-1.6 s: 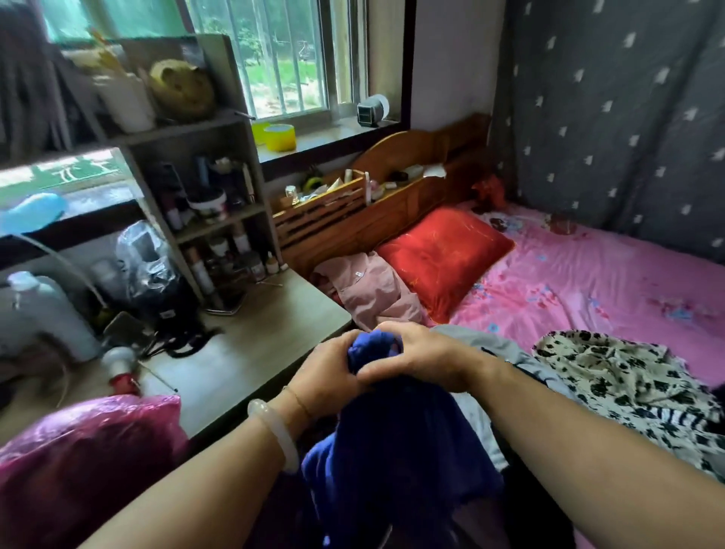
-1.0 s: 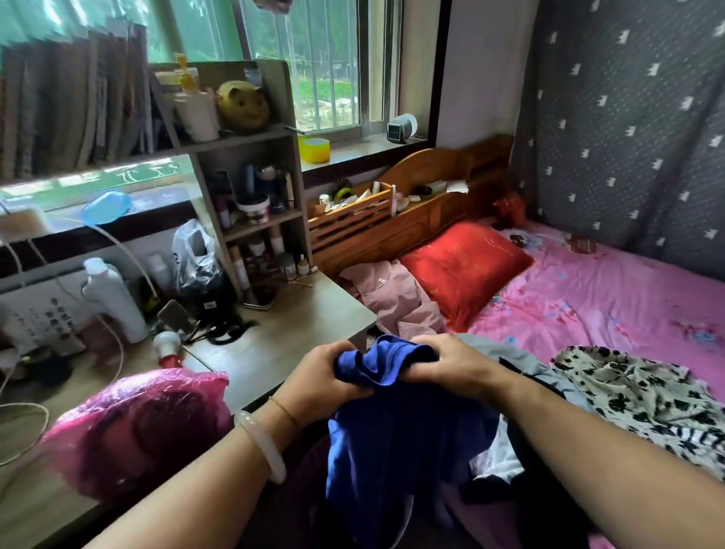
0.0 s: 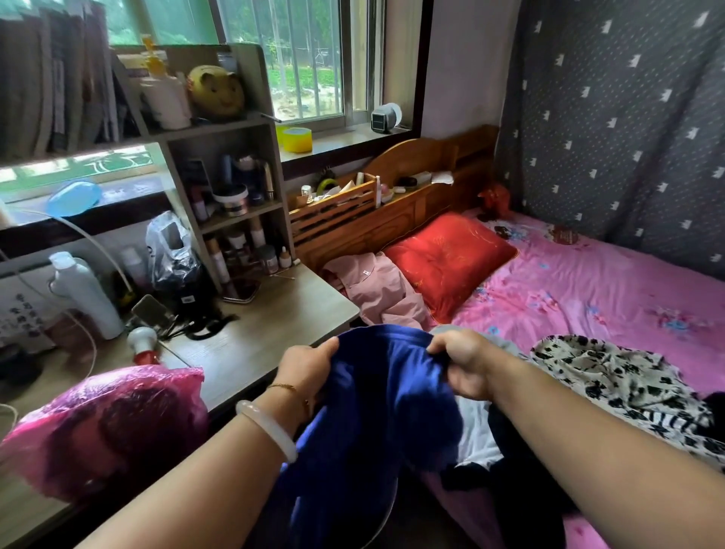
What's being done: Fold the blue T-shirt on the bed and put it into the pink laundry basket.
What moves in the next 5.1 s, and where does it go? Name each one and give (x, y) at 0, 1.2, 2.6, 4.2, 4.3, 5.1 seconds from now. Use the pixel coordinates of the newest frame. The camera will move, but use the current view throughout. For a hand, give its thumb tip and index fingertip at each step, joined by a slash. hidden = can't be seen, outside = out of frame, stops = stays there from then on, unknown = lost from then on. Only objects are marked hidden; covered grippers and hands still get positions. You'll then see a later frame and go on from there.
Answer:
blue T-shirt: (362, 424) (402, 441) (387, 435) (344, 414) (355, 416) (374, 433)
left hand: (341, 339)/(337, 360) (393, 359)/(398, 356) (364, 370)/(347, 352) (301, 395)/(338, 408) (276, 371)/(332, 397) (353, 396)/(336, 399)
right hand: (429, 360)/(420, 356) (401, 354)/(419, 322) (365, 342)/(367, 342) (375, 386)/(362, 391) (379, 389)/(368, 387) (424, 412)/(426, 408)

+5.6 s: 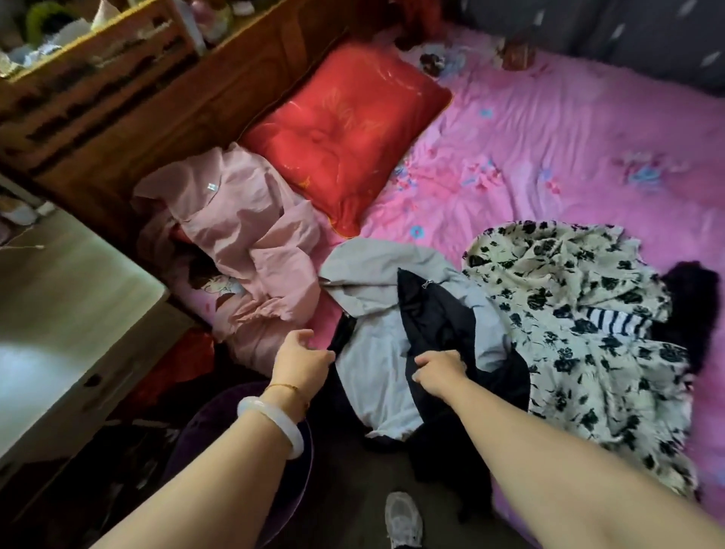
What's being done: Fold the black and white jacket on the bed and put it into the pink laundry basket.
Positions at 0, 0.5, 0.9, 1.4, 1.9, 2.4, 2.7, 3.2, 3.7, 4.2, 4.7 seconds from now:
black and white jacket: (419, 340) (419, 340) (453, 340) (365, 377) outside outside outside outside outside outside outside
left hand: (329, 352)/(312, 330) (408, 340)/(394, 320) (435, 329)/(417, 290) (328, 267)/(327, 262) outside outside outside unknown
right hand: (420, 372)/(414, 361) (462, 347)/(488, 355) (464, 292)/(467, 289) (304, 220)/(297, 183) outside unknown

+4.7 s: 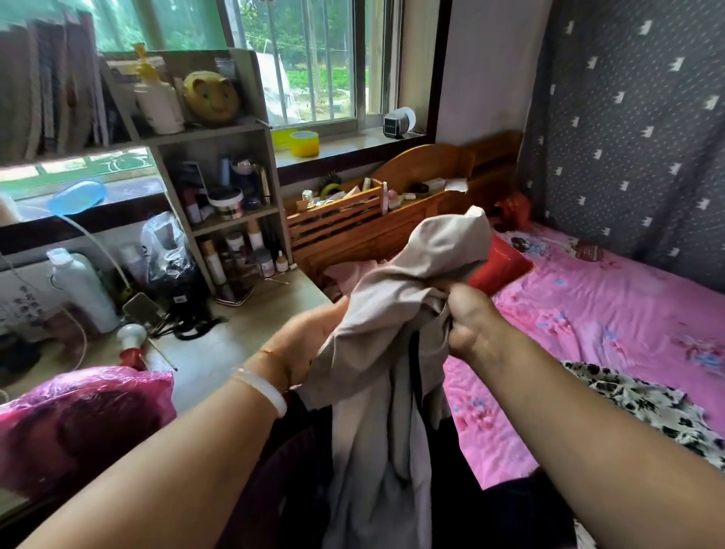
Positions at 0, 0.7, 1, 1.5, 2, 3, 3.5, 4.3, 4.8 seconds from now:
black and white jacket: (391, 379) (379, 428) (382, 439) (402, 403) (388, 455) (383, 353) (374, 325) (377, 381) (325, 445)
left hand: (354, 307)/(367, 313) (395, 337)/(393, 332) (393, 286)/(383, 303) (387, 402)/(383, 352) (384, 390)/(390, 373) (395, 406)/(344, 334) (336, 330)/(360, 339) (331, 359)/(338, 363) (299, 429)/(283, 425)
right hand: (420, 281)/(422, 285) (407, 300)/(384, 319) (367, 400)/(355, 370) (392, 312)/(376, 325) (380, 392)/(367, 339) (366, 307)/(367, 294) (399, 290)/(389, 287) (404, 364)/(395, 366) (346, 422)/(337, 413)

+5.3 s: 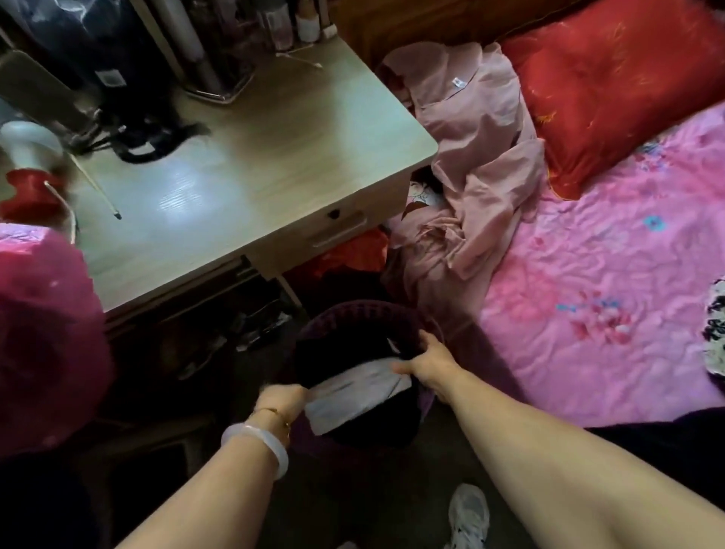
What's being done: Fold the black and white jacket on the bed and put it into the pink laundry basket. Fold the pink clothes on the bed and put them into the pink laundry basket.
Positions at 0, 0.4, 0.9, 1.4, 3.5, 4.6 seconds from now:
black and white jacket: (357, 391) (373, 383) stops
pink garment: (464, 181) (464, 181) (481, 158) (541, 127) hidden hidden
left hand: (320, 393)/(307, 401) (338, 380)/(318, 372) (411, 295)/(395, 279) (470, 206)/(481, 241) (482, 329)/(476, 328) unknown
right hand: (386, 368)/(410, 333) (429, 358)/(445, 338) (456, 242)/(457, 231) (514, 211)/(505, 218) unknown

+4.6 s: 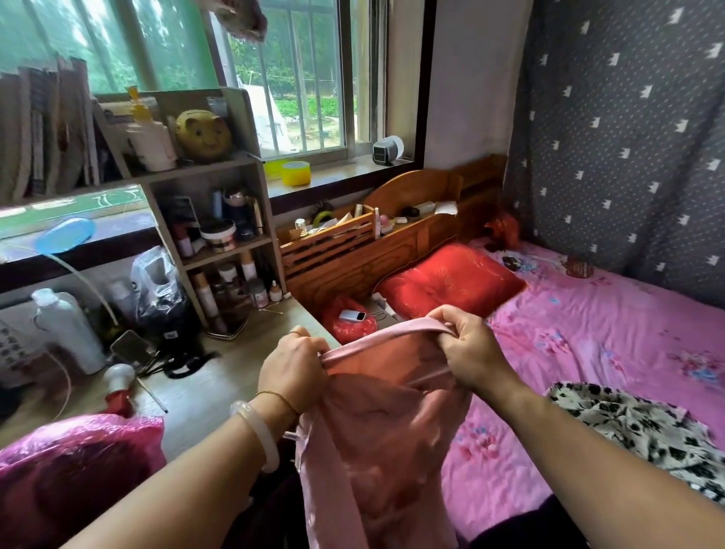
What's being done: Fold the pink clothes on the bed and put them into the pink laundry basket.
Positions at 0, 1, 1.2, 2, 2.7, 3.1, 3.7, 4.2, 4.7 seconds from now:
pink garment: (379, 430) (401, 440) (394, 435) (384, 477) (419, 468) (404, 441) (381, 441) (375, 459) (368, 460)
left hand: (328, 354)/(335, 353) (326, 324)/(347, 316) (299, 327)/(321, 313) (398, 319)/(407, 327) (371, 381)/(376, 378) (327, 361)/(349, 349) (367, 356)/(368, 334) (375, 408)/(375, 381) (401, 353)/(393, 348)
right hand: (436, 332)/(423, 330) (433, 347)/(419, 344) (474, 365)/(470, 371) (399, 445)/(400, 423) (392, 368)/(392, 366) (457, 343)/(442, 353) (388, 327)/(386, 327) (428, 360)/(442, 333) (373, 401)/(369, 387)

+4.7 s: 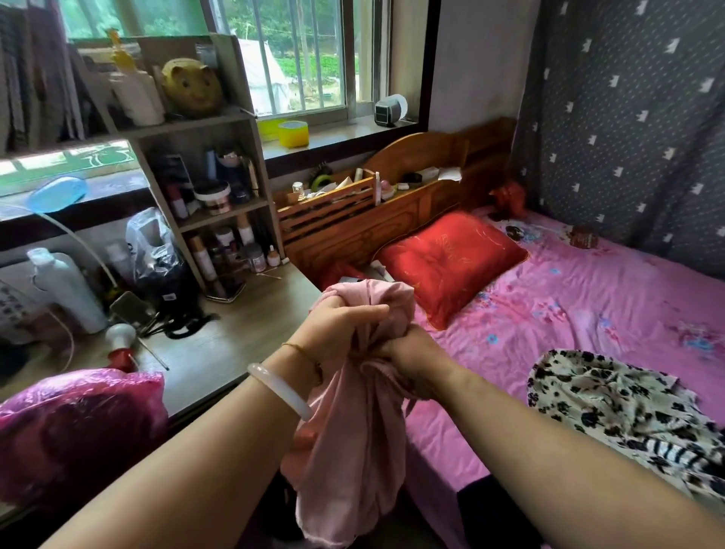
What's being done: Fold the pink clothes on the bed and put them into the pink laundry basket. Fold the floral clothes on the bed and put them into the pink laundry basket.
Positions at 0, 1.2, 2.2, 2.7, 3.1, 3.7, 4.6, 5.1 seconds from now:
pink garment: (357, 413) (358, 328) (327, 444) (325, 478) stops
cream and black floral garment: (629, 419) (629, 419) (629, 419) (629, 419) (629, 419) (629, 419) (589, 394) (484, 353)
left hand: (391, 311)/(384, 307) (328, 350)/(332, 356) (291, 401)/(292, 400) (282, 429)/(255, 438) (293, 453)/(286, 447) (448, 406)/(443, 393) (535, 433)/(522, 409) (477, 333)/(474, 338)
right hand: (363, 358)/(360, 345) (383, 309)/(362, 315) (323, 399)/(317, 398) (321, 431)/(342, 433) (363, 456)/(377, 450) (514, 441)/(514, 436) (571, 400)/(555, 395) (525, 299)/(510, 292)

